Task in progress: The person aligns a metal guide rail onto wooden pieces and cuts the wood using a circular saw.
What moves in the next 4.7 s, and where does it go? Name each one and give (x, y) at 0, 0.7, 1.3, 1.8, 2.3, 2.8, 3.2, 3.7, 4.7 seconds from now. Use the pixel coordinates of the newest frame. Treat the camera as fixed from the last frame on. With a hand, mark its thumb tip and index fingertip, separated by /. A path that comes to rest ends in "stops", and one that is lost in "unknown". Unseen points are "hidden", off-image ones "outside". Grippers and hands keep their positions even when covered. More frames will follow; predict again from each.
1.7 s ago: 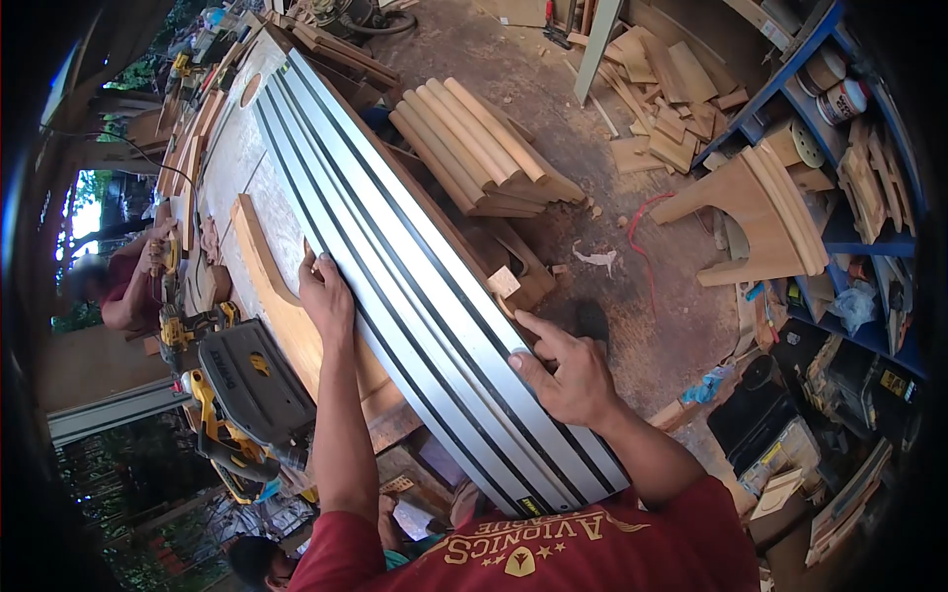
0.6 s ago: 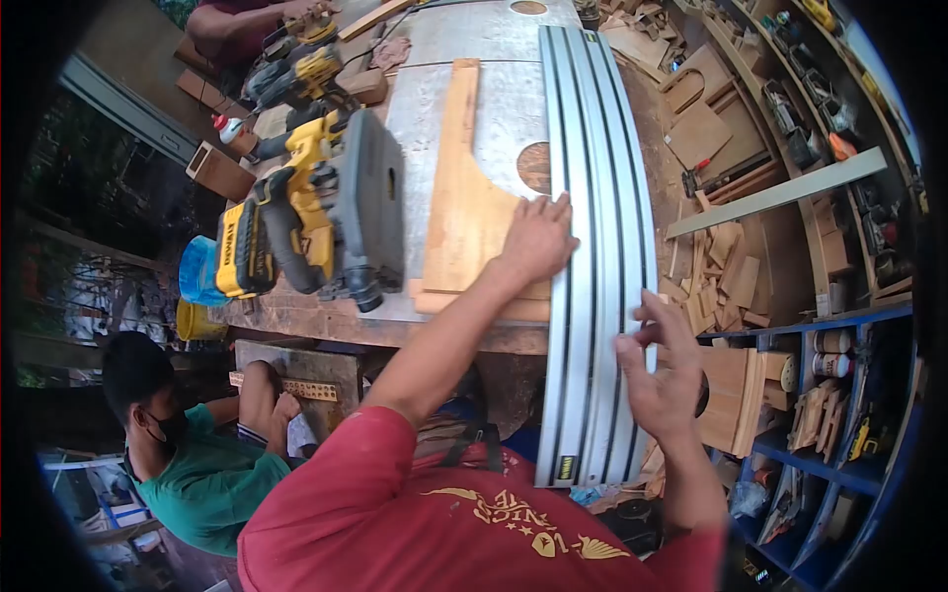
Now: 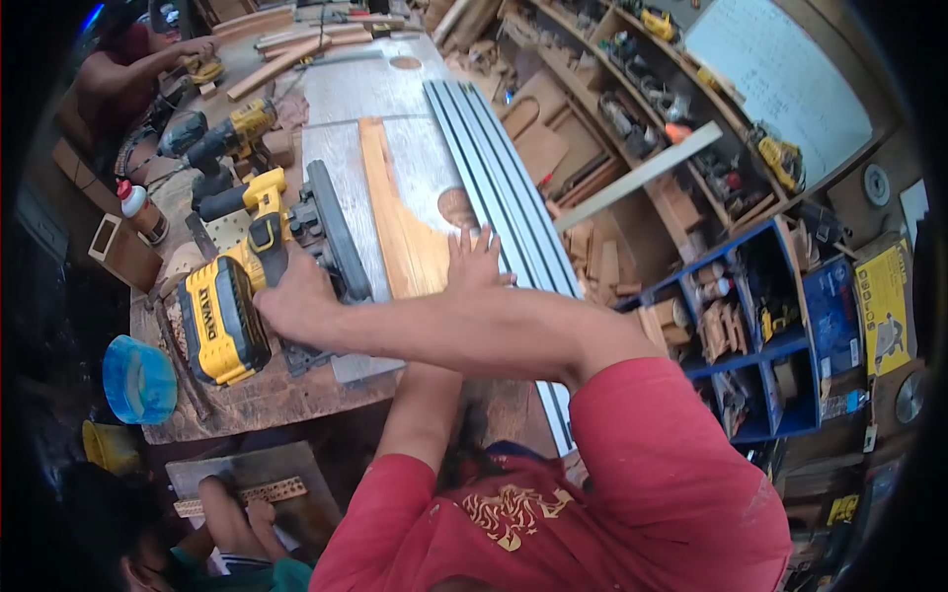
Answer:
yellow and black DeWalt circular saw: (267, 274) (647, 260) (626, 312) (607, 325) (606, 327) (595, 326) (593, 322) (578, 291) (589, 319)
right hand: (267, 297)/(284, 253) (740, 285)/(712, 240) (683, 335)/(669, 313) (660, 362)/(654, 334) (658, 365)/(650, 335) (679, 304)/(638, 310) (678, 290)/(638, 310) (658, 254)/(619, 283) (679, 282)/(636, 313)

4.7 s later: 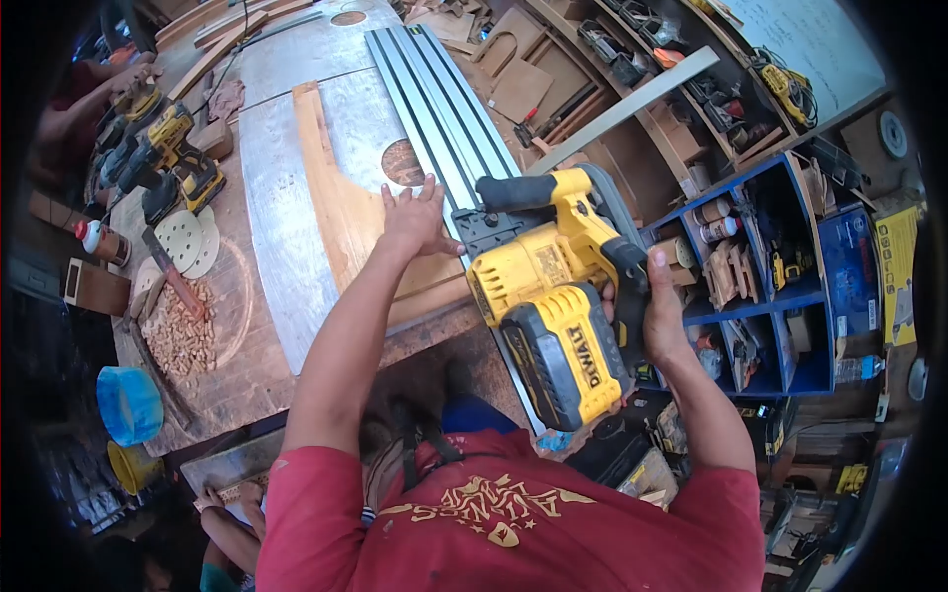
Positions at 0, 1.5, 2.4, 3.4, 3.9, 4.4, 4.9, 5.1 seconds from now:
silver metal guide rail with black stripes: (462, 166) (462, 166) (462, 166) (610, 194) (666, 233) (637, 220) (595, 204) (537, 197)
yellow and black DeWalt circular saw: (552, 289) (489, 257) (214, 276) (204, 269) stops
arched wooden stool panel: (415, 244) (415, 244) (415, 244) (415, 244) (426, 227) (474, 155) (426, 230) (438, 226)
left hand: (456, 255)/(437, 183) (447, 306)/(418, 265) (184, 394)/(184, 378) (620, 206)/(591, 188) (529, 168)/(479, 126) (450, 3)/(455, 18) (335, 179)/(331, 189) (327, 128)/(303, 121)
right hand: (664, 245)/(610, 283) (542, 296)/(535, 268) (179, 297)/(192, 283) (678, 234)/(673, 245) (716, 310)/(714, 316) (694, 304)/(694, 308) (671, 283)/(669, 287) (620, 270)/(619, 269)

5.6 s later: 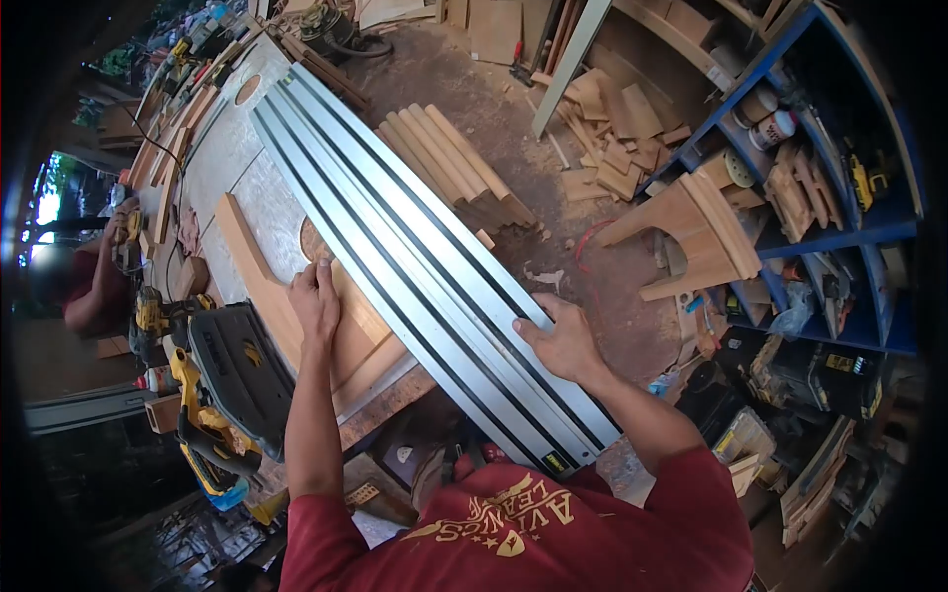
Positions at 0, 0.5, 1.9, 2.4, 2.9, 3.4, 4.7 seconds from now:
silver metal guide rail with black stripes: (415, 266) (425, 279) (413, 245) (415, 240) (406, 236) (405, 231) (407, 245)
left hand: (321, 259)/(323, 264) (330, 218)/(327, 220) (326, 230)/(327, 222) stops
right hand: (518, 323)/(523, 304) (498, 311)/(510, 271) stops

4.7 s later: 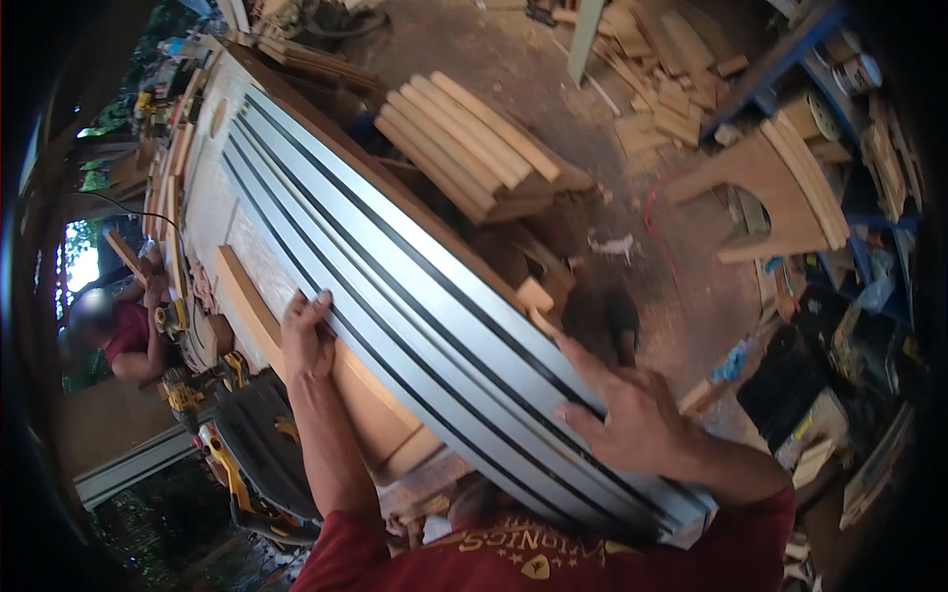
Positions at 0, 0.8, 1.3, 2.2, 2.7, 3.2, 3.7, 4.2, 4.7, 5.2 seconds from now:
silver metal guide rail with black stripes: (422, 318) (425, 328) (426, 328) (425, 321) (442, 333) (353, 281) stops
yellow and black DeWalt circular saw: (255, 459) (255, 459) (255, 459) (255, 459) (255, 459) (255, 459) (270, 473) (251, 509) outside (478, 572)
left hand: (323, 290)/(322, 274) (323, 291)/(327, 277) (321, 291)/(326, 275) (325, 289)/(323, 275) (326, 291)/(321, 277) (415, 479)/(366, 471) (388, 553)/(375, 545) (350, 563)/(344, 559) (320, 414)/(267, 373) (376, 377)/(316, 315)
right hand: (563, 411)/(572, 337) (567, 400)/(572, 340) (574, 392)/(567, 338) (572, 396)/(563, 340) (569, 400)/(570, 336) (466, 583)/(453, 557) (281, 535)/(261, 508) (228, 571)/(224, 559) outside outside

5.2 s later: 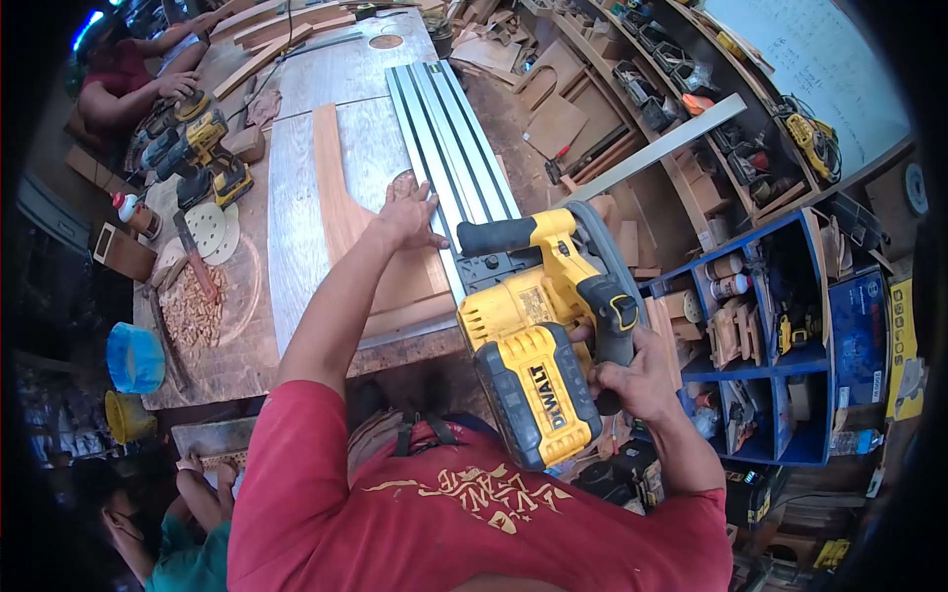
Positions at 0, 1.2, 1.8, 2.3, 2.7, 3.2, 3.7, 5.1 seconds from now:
silver metal guide rail with black stripes: (471, 200) (471, 200) (471, 200) (471, 200) (471, 200) (471, 200) (471, 200) (413, 174)
yellow and black DeWalt circular saw: (545, 323) (531, 317) (523, 301) (519, 286) (513, 258) (442, 295) (232, 281) (214, 277)
arched wooden stool panel: (410, 266) (410, 266) (410, 266) (410, 266) (410, 266) (410, 266) (410, 266) (492, 227)
left hand: (442, 249)/(429, 195) (439, 245)/(429, 188) (438, 247)/(429, 190) (440, 249)/(431, 191) (438, 247)/(429, 192) (333, 358)/(312, 305) (147, 370)/(166, 329) (468, 366)/(501, 328)
right hand: (599, 375)/(583, 336) (620, 299)/(572, 314) (596, 283)/(560, 319) (570, 270)/(542, 307) (536, 264)/(540, 264) (467, 345)/(456, 311) (212, 312)/(229, 293) (549, 235)/(549, 238)

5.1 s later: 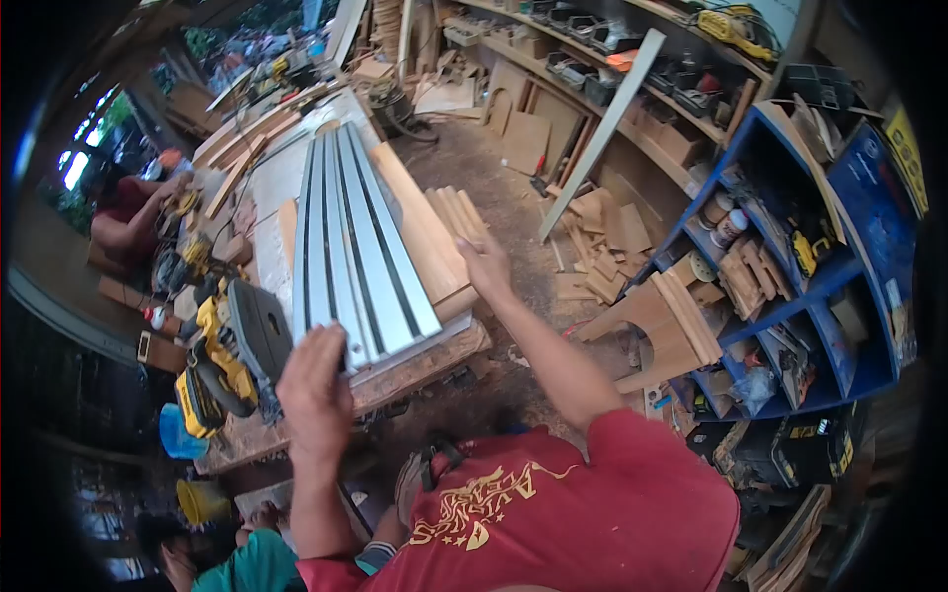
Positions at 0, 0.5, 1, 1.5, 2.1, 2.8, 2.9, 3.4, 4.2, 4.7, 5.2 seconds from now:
silver metal guide rail with black stripes: (348, 237) (310, 228) (293, 240) (326, 248) (348, 250) (346, 245) (350, 242) (349, 234) (280, 135) (283, 148) (321, 218)
arched wooden stool panel: (425, 259) (439, 281) (573, 300) (578, 221) (495, 241) stops
arched wooden stool panel: (664, 330) (664, 330) (664, 330) (664, 330) (664, 330) (666, 328) (664, 328) (668, 333) (731, 274) (448, 318) (405, 299)
left hand: (337, 371)/(341, 334) (266, 348)/(270, 311) (231, 352)/(235, 316) (320, 388)/(321, 356) (414, 388)/(390, 363) (410, 392)/(405, 363) (420, 382)/(406, 357) (401, 377)/(394, 339) (233, 190)/(224, 166) (244, 208)/(237, 195) (307, 333)/(332, 295)
right hand: (454, 248)/(468, 251) (501, 279)/(499, 278) (641, 274)/(637, 271) (576, 200)/(587, 201) (488, 215)/(493, 216) (655, 350)/(669, 338) (665, 334)/(681, 320) (643, 350)/(649, 343) (722, 392)/(742, 371) (477, 357)/(482, 345) (414, 329)/(417, 329)

